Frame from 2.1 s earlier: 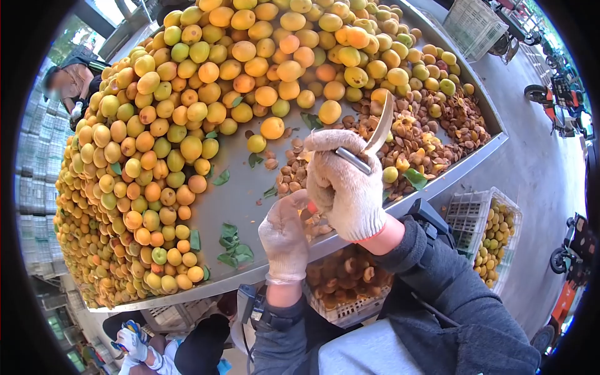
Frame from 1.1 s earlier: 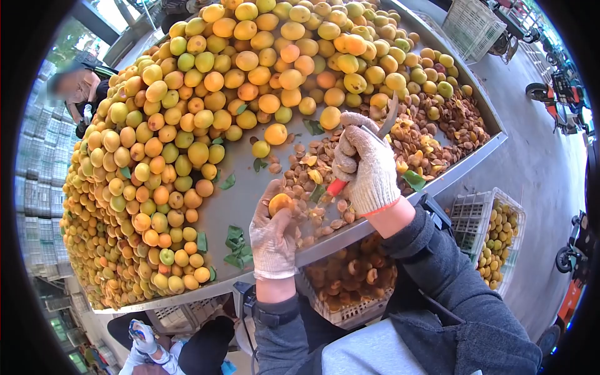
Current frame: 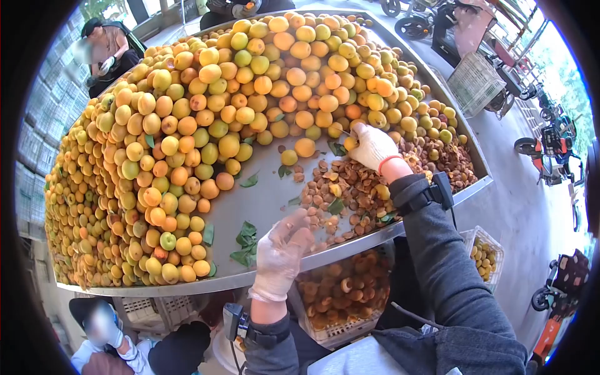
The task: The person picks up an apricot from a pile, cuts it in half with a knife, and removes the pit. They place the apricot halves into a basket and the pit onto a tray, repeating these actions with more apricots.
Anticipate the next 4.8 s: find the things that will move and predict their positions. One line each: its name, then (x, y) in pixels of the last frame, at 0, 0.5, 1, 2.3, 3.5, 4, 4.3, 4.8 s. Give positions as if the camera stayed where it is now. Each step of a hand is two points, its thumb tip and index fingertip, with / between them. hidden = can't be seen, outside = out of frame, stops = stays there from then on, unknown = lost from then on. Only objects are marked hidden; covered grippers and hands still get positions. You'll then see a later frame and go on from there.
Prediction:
curved knife with red handle: (352, 137) (334, 215) (341, 231) (344, 234) (347, 235) (335, 232) (336, 231) (342, 227)
yellow apricot: (351, 142) (302, 210) (319, 211) (333, 224) (338, 222) (330, 224) (326, 216) (314, 212)
left hand: (312, 231)/(308, 214) (302, 213)/(300, 199) (306, 217)/(313, 192) (347, 233)/(326, 202) (354, 232)/(328, 205) (346, 231)/(326, 204) (316, 214)/(313, 197) (327, 216)/(309, 194)
right hand: (355, 150)/(356, 135) (324, 222)/(325, 205) (334, 242)/(327, 226) (333, 241)/(325, 233) (336, 239)/(327, 227) (331, 253)/(323, 250) (333, 237)/(328, 225) (349, 242)/(337, 242)

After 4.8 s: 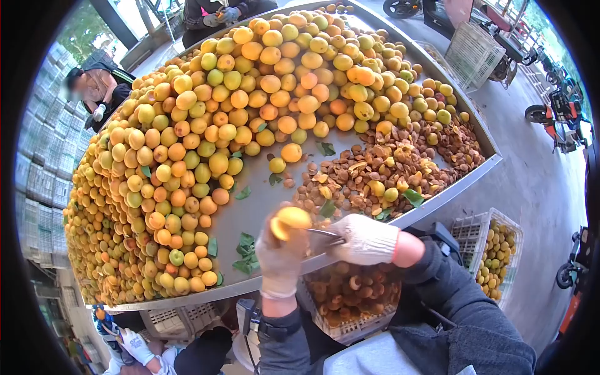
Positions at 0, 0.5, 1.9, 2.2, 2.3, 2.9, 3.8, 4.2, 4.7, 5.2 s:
curved knife with red handle: (323, 234) (368, 182) (367, 164) (348, 168) (364, 153) (299, 222) (312, 148) (291, 146) (317, 201) (325, 251)
yellow apricot: (292, 223) (301, 240) hidden hidden (286, 216) (279, 216) hidden hidden hidden hidden
yellow-orange apricot: (292, 153) (292, 153) (292, 153) (292, 153) (292, 153) (292, 153) (292, 153) (295, 156) (296, 220) (294, 238)
left hand: (303, 227)/(287, 205) (307, 240)/(303, 214) (317, 212)/(335, 221) (309, 207)/(326, 207) (293, 206)/(295, 195) (270, 212)/(278, 199) (305, 255)/(305, 229) (260, 231)/(264, 217) (305, 236)/(284, 208) (281, 252)/(295, 218)
right hand: (330, 249)/(321, 249) (349, 204)/(339, 198) (336, 175)/(332, 162) (330, 163)/(327, 153) (340, 150)/(337, 140) (299, 228)/(285, 214) (306, 158)/(309, 142) (296, 161)/(294, 145) (302, 204)/(306, 224) (318, 266)/(312, 258)

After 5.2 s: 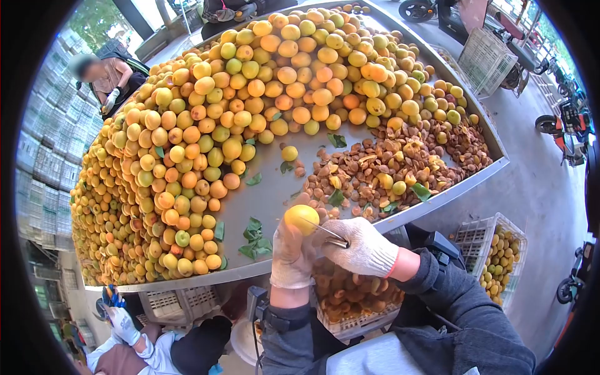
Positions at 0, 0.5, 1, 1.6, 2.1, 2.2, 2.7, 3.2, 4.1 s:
curved knife with red handle: (332, 234) (330, 235) (335, 231) (335, 235) (337, 231) (337, 232) (328, 229) (352, 204) (401, 171)
yellow-orange apricot: (302, 220) (307, 222) (320, 223) (318, 224) (320, 221) (320, 222) (319, 225) (315, 213) (317, 231)
left hand: (289, 230)/(305, 201) (312, 227)/(309, 205) (350, 232)/(318, 203) (330, 232)/(318, 204) (337, 232)/(315, 200) (334, 234)/(315, 203) (336, 233)/(317, 206) (325, 219)/(302, 195) (301, 211)/(317, 203)
right hand: (324, 249)/(318, 241) (330, 242)/(318, 230) (328, 241)/(319, 231) (327, 238)/(321, 226) (324, 238)/(319, 226) (326, 237)/(321, 224) (326, 251)/(320, 250) (333, 214)/(331, 194) (366, 177)/(358, 165)

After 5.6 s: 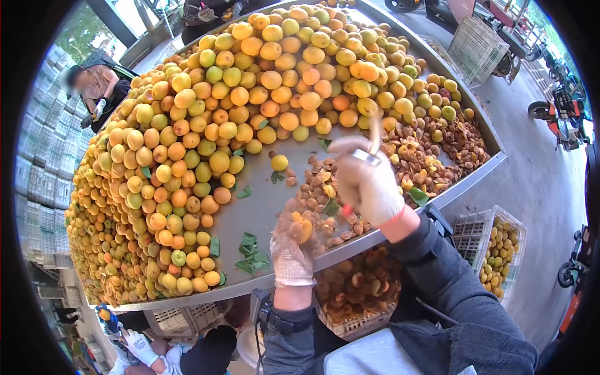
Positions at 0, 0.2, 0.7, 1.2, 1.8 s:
curved knife with red handle: (369, 155) (303, 233) (353, 185) (310, 244) (342, 208)
yellow-orange apricot: (300, 228) (285, 227) (310, 242) (305, 239) (304, 253)
left hand: (280, 215)/(294, 204) (288, 215)/(295, 204) (300, 230)/(310, 219) (306, 241)/(303, 222) (293, 241)/(294, 225)
right hand: (339, 164)/(331, 152) (310, 236)/(300, 224) (329, 200)/(331, 191) (314, 249)/(316, 232) (322, 229)/(322, 236)

